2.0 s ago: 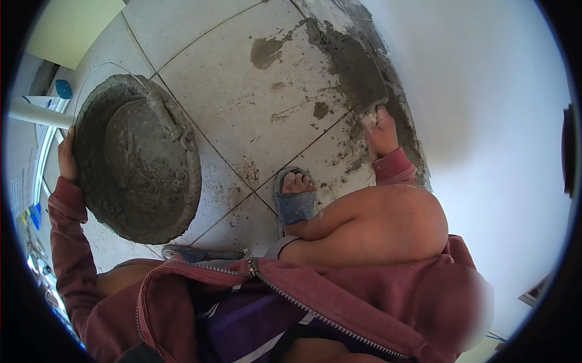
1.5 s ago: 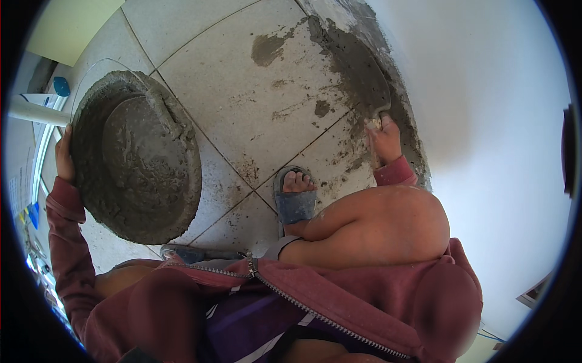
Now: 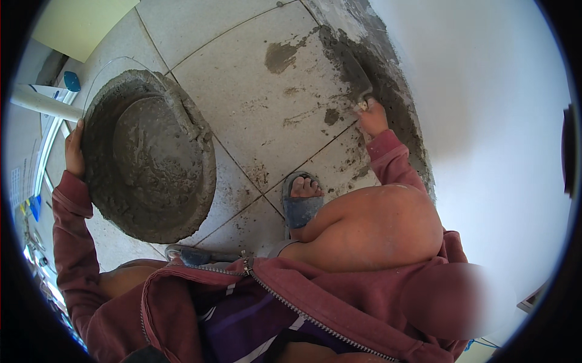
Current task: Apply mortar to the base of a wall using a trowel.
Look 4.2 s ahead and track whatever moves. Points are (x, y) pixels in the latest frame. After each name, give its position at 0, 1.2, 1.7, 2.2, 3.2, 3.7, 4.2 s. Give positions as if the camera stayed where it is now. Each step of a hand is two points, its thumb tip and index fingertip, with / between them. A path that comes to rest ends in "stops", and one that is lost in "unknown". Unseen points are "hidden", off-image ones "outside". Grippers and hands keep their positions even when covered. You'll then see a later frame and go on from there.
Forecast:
mortar-covered bucket: (148, 156) (143, 159) (135, 161) (141, 162) stops
trowel with wooden handle: (356, 77) (328, 91) (344, 60) (351, 50) (325, 62) (345, 77) (352, 70)
right hand: (352, 106)/(359, 102) (328, 126)/(334, 121) (336, 98)/(339, 97) (346, 80)/(350, 75) (324, 97)/(331, 86) (341, 112)/(350, 104) (350, 104)/(360, 96)

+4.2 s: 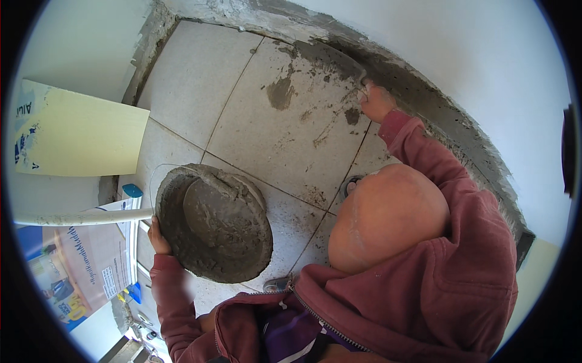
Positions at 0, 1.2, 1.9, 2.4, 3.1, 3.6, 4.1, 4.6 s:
trowel with wooden handle: (344, 64) (350, 81) (332, 85) (354, 76) (371, 71) (389, 79) (340, 68) (326, 61)
right hand: (360, 95)/(366, 82) (362, 112)/(366, 103) (354, 112)/(356, 100) (368, 102)/(372, 91) (391, 108)/(394, 97) (407, 112)/(411, 100) (360, 97)/(361, 85) (349, 88)/(351, 76)

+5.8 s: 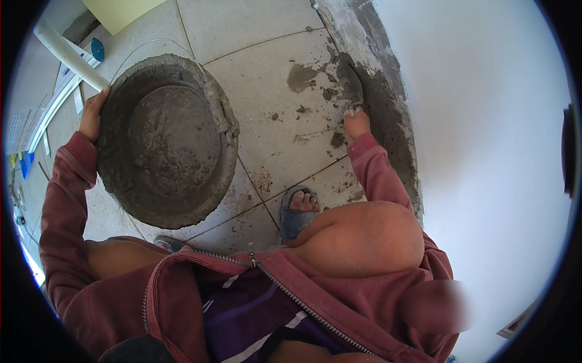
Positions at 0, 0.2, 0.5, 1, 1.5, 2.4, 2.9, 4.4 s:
mortar-covered bucket: (167, 141) (168, 141) (170, 141) (170, 141) (170, 140) (164, 143) (159, 142) (209, 142)
trowel with wooden handle: (351, 85) (355, 81) (356, 104) (361, 87) (350, 65) (350, 91) (361, 138) (236, 104)
left hand: (104, 88)/(119, 96) (105, 88)/(119, 98) (107, 86)/(120, 99) (105, 85)/(119, 99) (106, 86)/(119, 99) (103, 93)/(113, 103) (101, 91)/(113, 96) (154, 92)/(183, 90)
right hand: (346, 111)/(352, 110) (348, 112)/(354, 110) (353, 133)/(361, 126) (358, 121)/(366, 113) (347, 92)/(350, 87) (348, 122)/(356, 115) (347, 167)/(355, 159) (285, 119)/(281, 103)

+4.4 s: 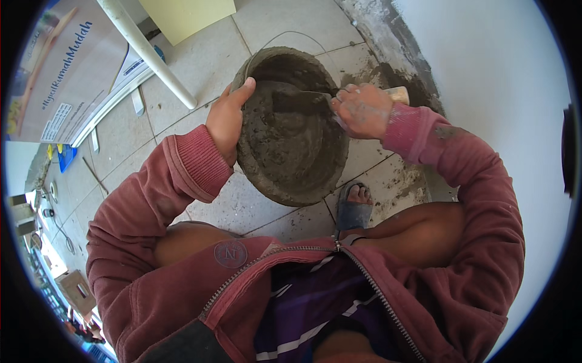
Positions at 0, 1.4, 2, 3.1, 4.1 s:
mortar-covered bucket: (291, 127) (303, 130) (292, 127) (228, 141) (213, 145)
trowel with wooden handle: (307, 102) (327, 88) (316, 129) (375, 70) (369, 64)
left hand: (247, 82)/(267, 86) (270, 84)/(276, 84) (254, 85)/(264, 83) (173, 123)/(190, 124) (163, 130)/(176, 129)
right hand: (347, 113)/(343, 100) (360, 101)/(368, 93) (359, 138)/(366, 130) (379, 104)/(379, 106) (368, 91)/(372, 84)

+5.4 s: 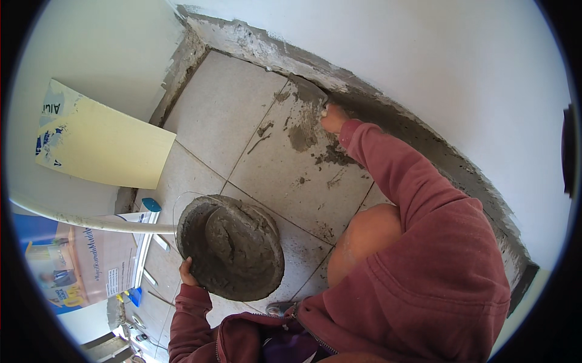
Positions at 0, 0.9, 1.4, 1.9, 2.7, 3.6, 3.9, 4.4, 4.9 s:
mortar-covered bucket: (230, 248) (231, 247) (230, 247) (229, 247) (230, 246) (227, 246) (233, 242) (244, 238) (243, 242)
trowel with wooden handle: (311, 93) (316, 94) (306, 94) (319, 97) (345, 111) (314, 96) (273, 95) (225, 205) (218, 201)
right hand: (323, 120)/(326, 110) (330, 125)/(334, 113) (320, 125)/(322, 112) (332, 128)/(338, 116) (359, 137)/(362, 127) (330, 122)/(331, 110) (320, 117)/(316, 99) (244, 203)/(242, 195) (240, 199)/(236, 190)

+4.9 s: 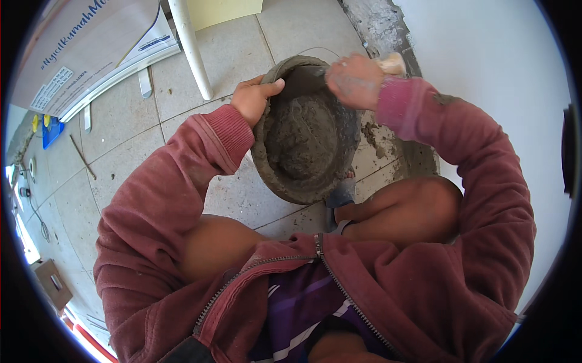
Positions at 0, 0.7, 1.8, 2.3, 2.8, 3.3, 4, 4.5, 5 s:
mortar-covered bucket: (306, 130) (292, 131) (310, 127) (311, 127) (304, 128) (279, 131) (270, 132) stops
trowel with wooden handle: (307, 82) (282, 126) (327, 159) (308, 131) (330, 90) (322, 66) (328, 74) (301, 73) (265, 93)
small mortar-coated lump: hidden hidden hidden hidden hidden hidden hidden (179, 85) (158, 182)
left hand: (282, 82)/(286, 82) (243, 101)/(246, 98) (279, 84)/(283, 85) (279, 83)/(284, 85) (267, 86)/(270, 88) (236, 88)/(232, 76) (245, 108)/(249, 100) (172, 103)/(168, 85) (165, 154)/(158, 149)
right hand: (337, 95)/(336, 87) (308, 120)/(306, 112) (364, 152)/(364, 141) (344, 133)/(339, 124) (368, 101)/(365, 87) (367, 84)/(368, 74) (369, 90)/(370, 73) (351, 81)/(353, 70) (299, 87)/(298, 81)

